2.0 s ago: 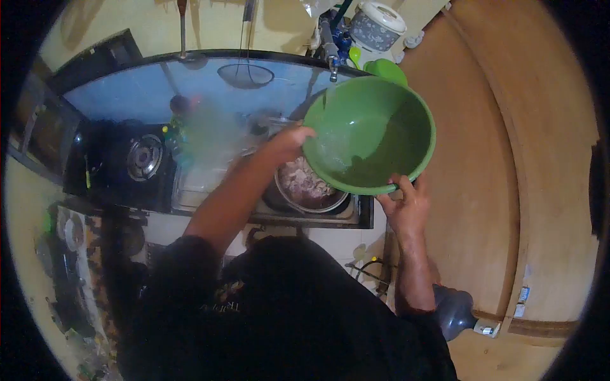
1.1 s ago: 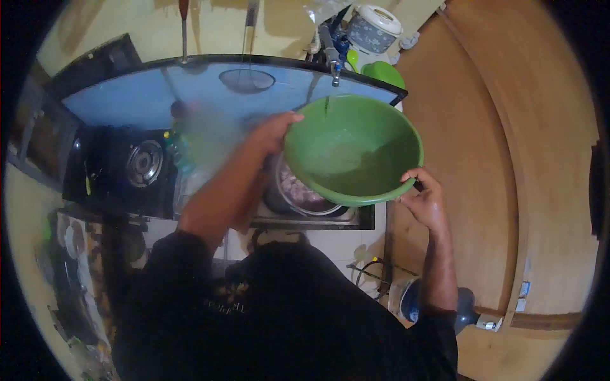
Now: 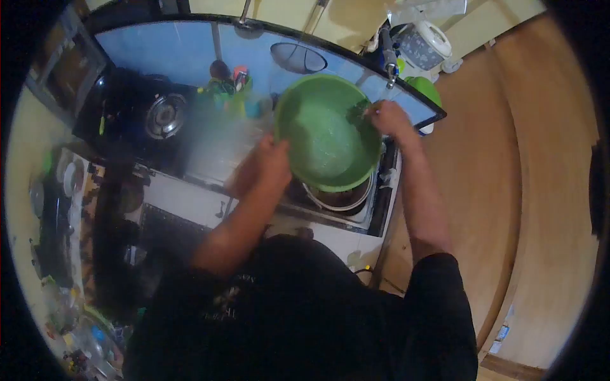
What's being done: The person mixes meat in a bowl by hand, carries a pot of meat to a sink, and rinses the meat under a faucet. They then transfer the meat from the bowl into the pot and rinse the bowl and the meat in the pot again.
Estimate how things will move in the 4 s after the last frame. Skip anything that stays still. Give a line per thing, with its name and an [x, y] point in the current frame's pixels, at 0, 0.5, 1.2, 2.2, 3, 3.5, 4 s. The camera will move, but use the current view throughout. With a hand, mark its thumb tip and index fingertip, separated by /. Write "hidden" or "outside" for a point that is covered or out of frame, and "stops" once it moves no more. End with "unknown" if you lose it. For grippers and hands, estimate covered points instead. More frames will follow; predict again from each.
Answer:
green plastic basin: [328, 131] [326, 139] [274, 148] [246, 166] [297, 153] [327, 143] [278, 158]
left hand: [287, 136]/[284, 129] [288, 153]/[280, 150] [242, 184]/[238, 178] [225, 175]/[215, 177] [313, 158]/[300, 163] [334, 165]/[326, 166] [238, 183]/[230, 178]
right hand: [370, 110]/[375, 111] [390, 71]/[391, 65] [309, 169]/[306, 164] [280, 174]/[278, 166] [280, 168]/[278, 164] [268, 163]/[263, 159] [344, 168]/[345, 159]

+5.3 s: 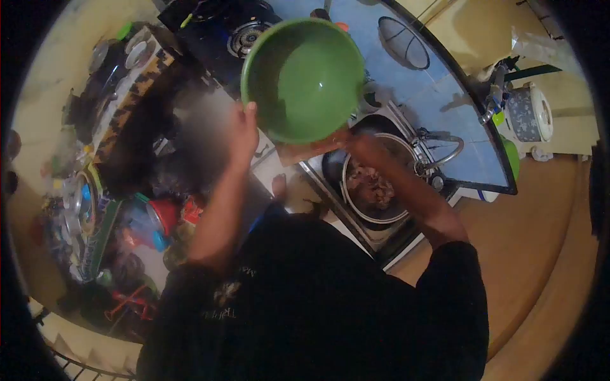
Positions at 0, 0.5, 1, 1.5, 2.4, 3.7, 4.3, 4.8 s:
green plastic basin: [304, 81] [308, 82] [293, 81] [310, 113] [317, 117] stops
left hand: [251, 103]/[251, 105] [256, 103]/[254, 105] [244, 105]/[240, 109] [264, 132]/[265, 124] [391, 171]/[393, 150] [394, 163]/[393, 166] [391, 171]/[393, 170] [387, 171]/[391, 164]
right hand: [348, 149]/[348, 145] [338, 131]/[334, 118] [334, 160]/[333, 155] [345, 177]/[346, 173] [403, 149]/[420, 141] [400, 182]/[405, 172] [396, 170]/[394, 169] [404, 174]/[399, 168]

